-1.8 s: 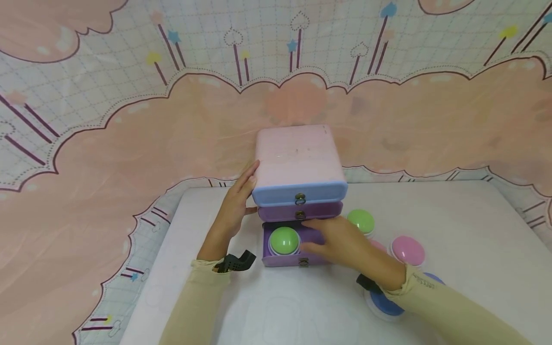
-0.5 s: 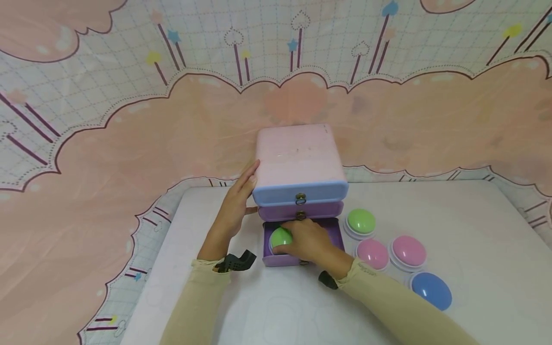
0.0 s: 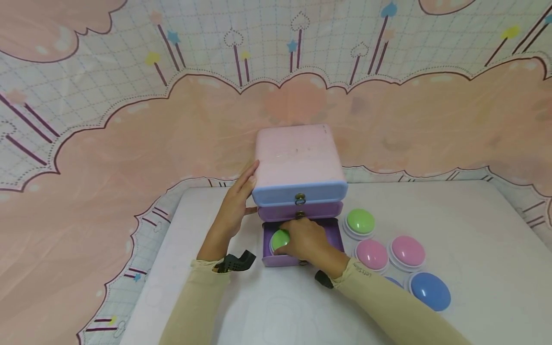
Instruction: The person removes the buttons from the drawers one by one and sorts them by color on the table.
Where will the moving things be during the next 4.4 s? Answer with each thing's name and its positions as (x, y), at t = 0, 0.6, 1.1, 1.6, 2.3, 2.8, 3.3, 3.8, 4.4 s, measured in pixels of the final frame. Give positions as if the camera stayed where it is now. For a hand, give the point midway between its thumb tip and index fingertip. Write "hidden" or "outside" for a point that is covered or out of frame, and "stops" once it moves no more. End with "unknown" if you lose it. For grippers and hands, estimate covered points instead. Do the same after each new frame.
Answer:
green push button with white base: (283, 241) (292, 240) (303, 238) (312, 238) (329, 234) (340, 232) (355, 230) (373, 218) (388, 213)
right hand: (271, 244) (282, 238) (292, 238) (301, 237) (319, 231) (330, 229) (344, 225) (361, 213) (377, 208)

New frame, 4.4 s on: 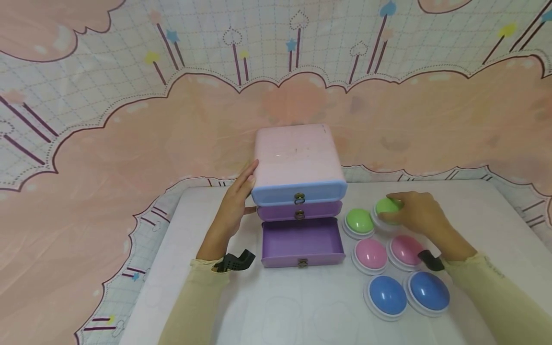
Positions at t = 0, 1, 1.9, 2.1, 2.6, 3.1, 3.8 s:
right hand: (376, 207) (379, 212) (376, 209) (368, 213) (340, 240) (331, 254) (332, 254)

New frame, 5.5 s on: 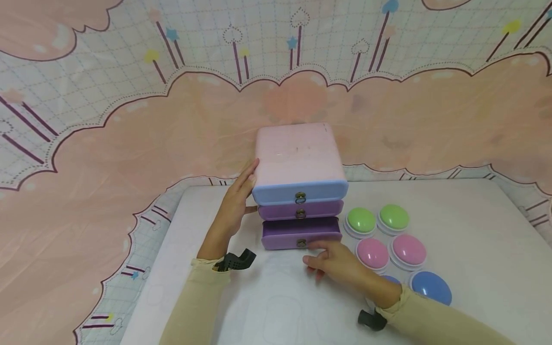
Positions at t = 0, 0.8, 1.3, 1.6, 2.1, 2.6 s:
right hand: (299, 252) (298, 248) (297, 239) (296, 235) (298, 233) (305, 234)

